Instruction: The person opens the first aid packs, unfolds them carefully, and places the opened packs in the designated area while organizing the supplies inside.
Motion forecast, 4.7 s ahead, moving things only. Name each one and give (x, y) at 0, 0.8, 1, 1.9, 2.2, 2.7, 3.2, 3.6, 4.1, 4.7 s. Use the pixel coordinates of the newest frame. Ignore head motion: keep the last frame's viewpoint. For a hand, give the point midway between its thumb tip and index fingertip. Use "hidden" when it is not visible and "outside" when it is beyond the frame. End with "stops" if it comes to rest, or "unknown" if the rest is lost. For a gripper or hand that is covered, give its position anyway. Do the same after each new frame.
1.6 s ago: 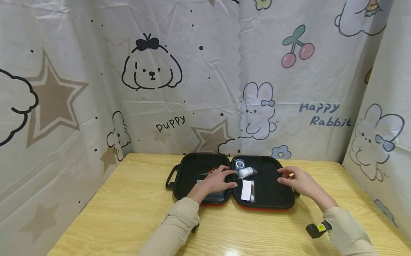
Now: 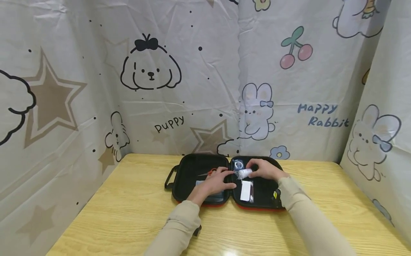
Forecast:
wrapped white gauze roll: (245, 174) (257, 172) (260, 172) (277, 178) (281, 185) (280, 193) (274, 195) (263, 192) (265, 192) (251, 197)
right hand: (246, 171) (259, 170) (262, 171) (278, 177) (282, 182) (281, 189) (273, 194) (264, 189) (267, 185) (258, 182)

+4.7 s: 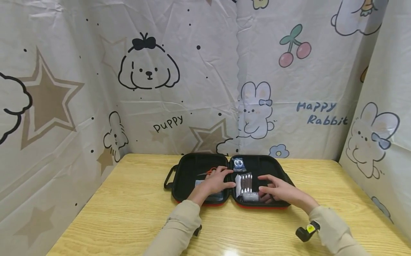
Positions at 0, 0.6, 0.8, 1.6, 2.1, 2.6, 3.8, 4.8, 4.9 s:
clear pack of brown swabs: (246, 183) (246, 183) (246, 183) (245, 183) (251, 186) (262, 184) (277, 177) (278, 183) (276, 183)
right hand: (257, 181) (258, 173) (254, 171) (245, 173) (253, 176) (265, 173) (285, 171) (285, 176) (283, 177)

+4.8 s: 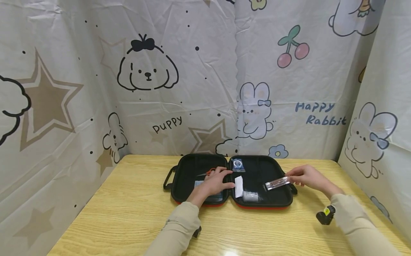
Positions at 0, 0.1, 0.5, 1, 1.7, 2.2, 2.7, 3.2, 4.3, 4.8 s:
clear pack of brown swabs: (277, 183) (275, 184) (271, 185) (259, 188) (252, 188) stops
flat white bandage packet: (239, 187) (239, 187) (239, 187) (239, 187) (239, 187) (239, 187) (239, 187) (238, 187) (252, 178) (266, 174)
right hand: (284, 177) (282, 178) (277, 179) (267, 183) (263, 181) (252, 174) (241, 173) (238, 174) (255, 168) (271, 164)

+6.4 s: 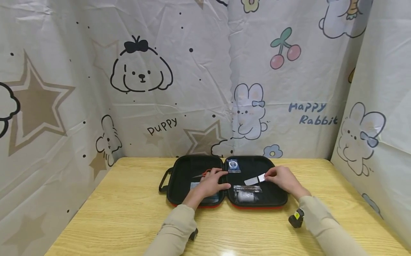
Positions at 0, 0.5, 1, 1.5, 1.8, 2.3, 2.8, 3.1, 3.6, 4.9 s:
flat white bandage packet: (256, 180) (241, 183) stops
tape roll in bluish wrapper: (233, 165) (233, 165) (233, 165) (233, 165) (233, 165) (233, 165) (232, 165) (233, 166) (243, 163) (260, 172)
right hand: (263, 177) (254, 176) (256, 173) (247, 166) (240, 163) (234, 161) (232, 165) (234, 164) (243, 161) (259, 170)

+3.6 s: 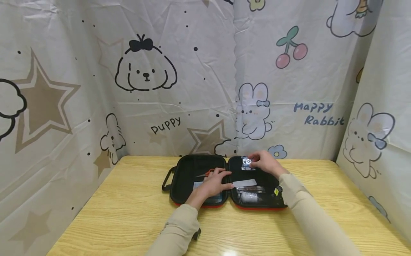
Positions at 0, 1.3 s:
tape roll in bluish wrapper: (247, 163) (264, 172)
right hand: (247, 161) (263, 171)

